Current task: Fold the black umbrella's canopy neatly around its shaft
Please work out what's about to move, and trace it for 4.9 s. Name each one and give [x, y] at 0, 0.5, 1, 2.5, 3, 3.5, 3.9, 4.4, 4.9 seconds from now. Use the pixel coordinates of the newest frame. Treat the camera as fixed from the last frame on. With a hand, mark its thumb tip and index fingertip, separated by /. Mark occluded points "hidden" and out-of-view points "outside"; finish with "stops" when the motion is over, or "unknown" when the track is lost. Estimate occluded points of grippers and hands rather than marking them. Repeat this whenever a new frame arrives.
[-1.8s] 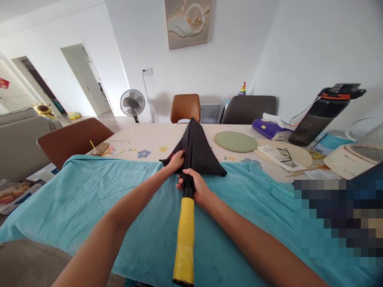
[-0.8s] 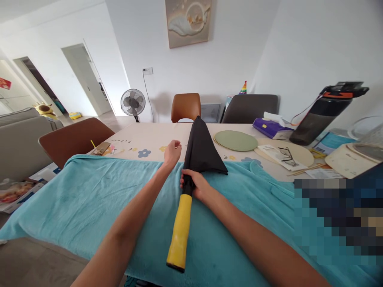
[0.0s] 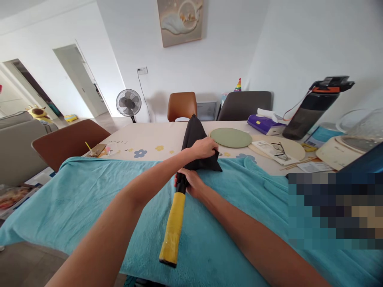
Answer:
left hand: [212, 150]/[217, 153] [163, 143]/[165, 138] [156, 151]/[157, 147] unknown
right hand: [177, 170]/[179, 171] [177, 168]/[179, 170] [179, 166]/[180, 171] [183, 158]/[185, 160] [176, 172]/[178, 173] [176, 172]/[178, 174] [175, 172]/[178, 172] [175, 171]/[178, 173] [174, 169]/[177, 173]

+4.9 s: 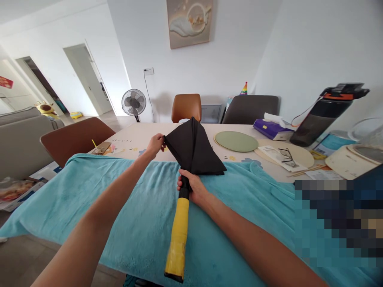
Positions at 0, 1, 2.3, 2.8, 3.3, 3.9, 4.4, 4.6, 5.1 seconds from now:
left hand: [164, 141]/[166, 141] [157, 157]/[160, 158] unknown
right hand: [179, 170]/[181, 175] [185, 166]/[189, 173] [189, 162]/[192, 164] [178, 172]/[177, 173] [179, 175]/[182, 177] [180, 173]/[182, 175] [178, 177]/[178, 177] stops

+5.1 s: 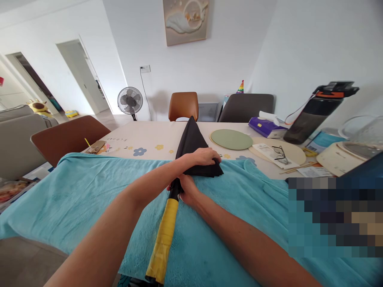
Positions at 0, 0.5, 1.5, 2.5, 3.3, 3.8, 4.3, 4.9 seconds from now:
black umbrella with yellow handle: [185, 154] [185, 153] [185, 155] [187, 161] [179, 160] [183, 163] [180, 155] [178, 159]
left hand: [213, 161]/[219, 163] [214, 150]/[219, 150] [151, 153]/[154, 154] [184, 151]/[193, 165] unknown

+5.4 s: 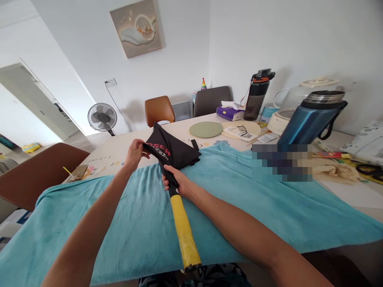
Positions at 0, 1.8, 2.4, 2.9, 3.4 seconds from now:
right hand: [164, 166]/[164, 174] [171, 160]/[171, 163] [163, 175]/[167, 177] [164, 178]/[164, 176] [160, 180]/[161, 178]

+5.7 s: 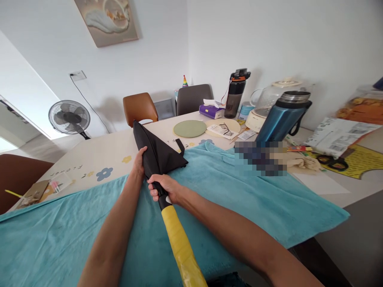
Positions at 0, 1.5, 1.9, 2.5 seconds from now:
left hand: [147, 148]/[151, 150] [169, 147]/[172, 143] [186, 153]/[190, 156] [131, 144]/[133, 140]

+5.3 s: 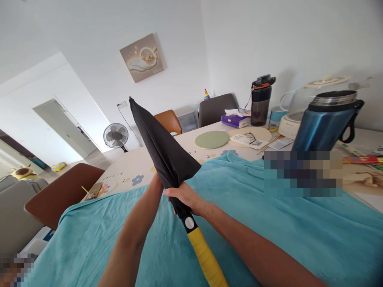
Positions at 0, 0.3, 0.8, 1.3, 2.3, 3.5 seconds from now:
black umbrella with yellow handle: [168, 165] [169, 169] [168, 168] [170, 171] [175, 173] [174, 176]

